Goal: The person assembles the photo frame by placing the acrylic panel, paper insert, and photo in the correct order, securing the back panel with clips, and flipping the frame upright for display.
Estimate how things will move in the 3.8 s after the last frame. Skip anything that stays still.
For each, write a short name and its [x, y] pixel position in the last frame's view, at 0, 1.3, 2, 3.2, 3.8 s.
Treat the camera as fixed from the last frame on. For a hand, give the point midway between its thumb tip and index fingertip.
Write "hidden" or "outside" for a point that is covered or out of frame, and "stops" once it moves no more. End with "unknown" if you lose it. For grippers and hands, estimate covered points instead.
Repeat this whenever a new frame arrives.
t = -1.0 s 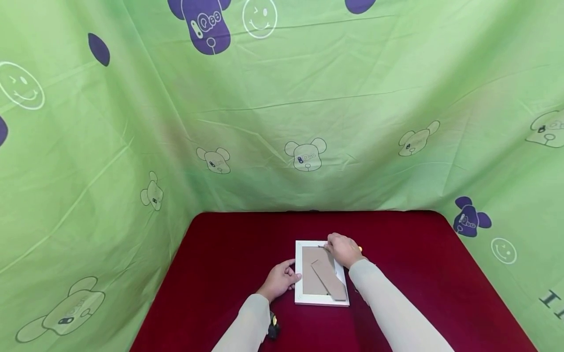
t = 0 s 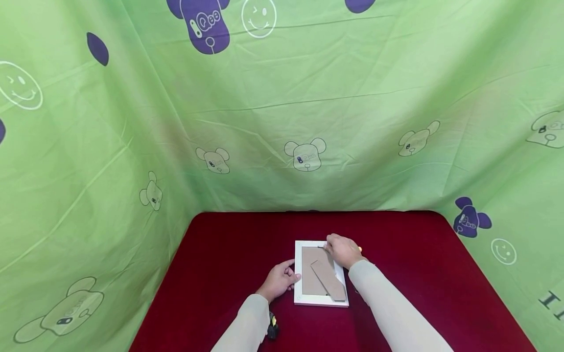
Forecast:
yellow-handled screwdriver: [341, 247] [341, 248] [341, 248] [342, 250] [354, 256]
right hand: [335, 250] [334, 251] [334, 251] [336, 252] [346, 254]

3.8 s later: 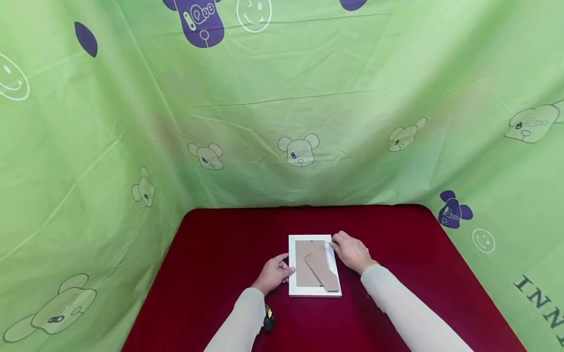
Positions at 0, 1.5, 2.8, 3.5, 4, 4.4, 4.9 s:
yellow-handled screwdriver: [346, 248] [352, 266] [345, 286] [338, 291] stops
right hand: [339, 246] [347, 265] [340, 272] stops

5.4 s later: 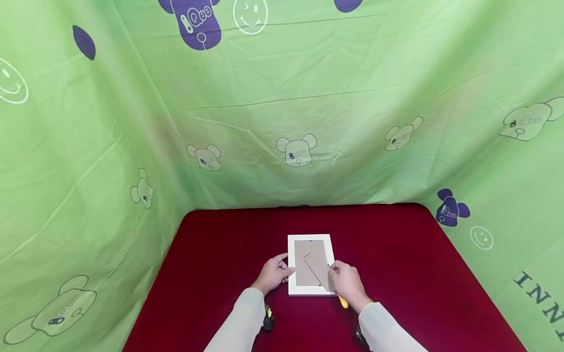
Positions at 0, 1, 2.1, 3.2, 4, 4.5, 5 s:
yellow-handled screwdriver: [337, 286] [337, 287] [343, 290] [346, 286] stops
right hand: [336, 274] [336, 275] [339, 273] [334, 281] [337, 286] [335, 287] [335, 290]

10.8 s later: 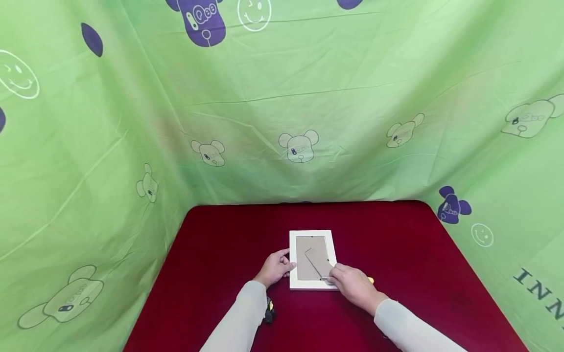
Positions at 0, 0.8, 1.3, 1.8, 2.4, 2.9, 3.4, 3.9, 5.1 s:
yellow-handled screwdriver: [349, 280] [372, 273] [388, 267] [394, 268] [396, 271] [397, 272] stops
right hand: [337, 282] [366, 271] [384, 263] [393, 261] [395, 264] [397, 264] [397, 265] [396, 264] [401, 269]

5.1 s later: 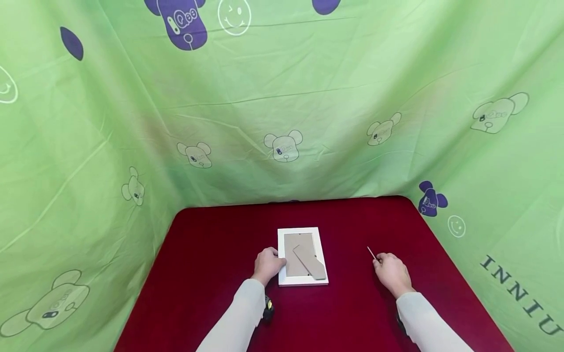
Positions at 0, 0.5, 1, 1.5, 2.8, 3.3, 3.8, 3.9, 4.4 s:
white photo frame: [301, 255] [302, 255] [301, 255] [299, 255] [291, 246] stops
left hand: [287, 262] [289, 260] [288, 256] [285, 256] [275, 250] [279, 251] stops
right hand: [385, 261] [384, 262] [383, 261] [382, 259] [359, 250] [337, 253] [322, 258] stops

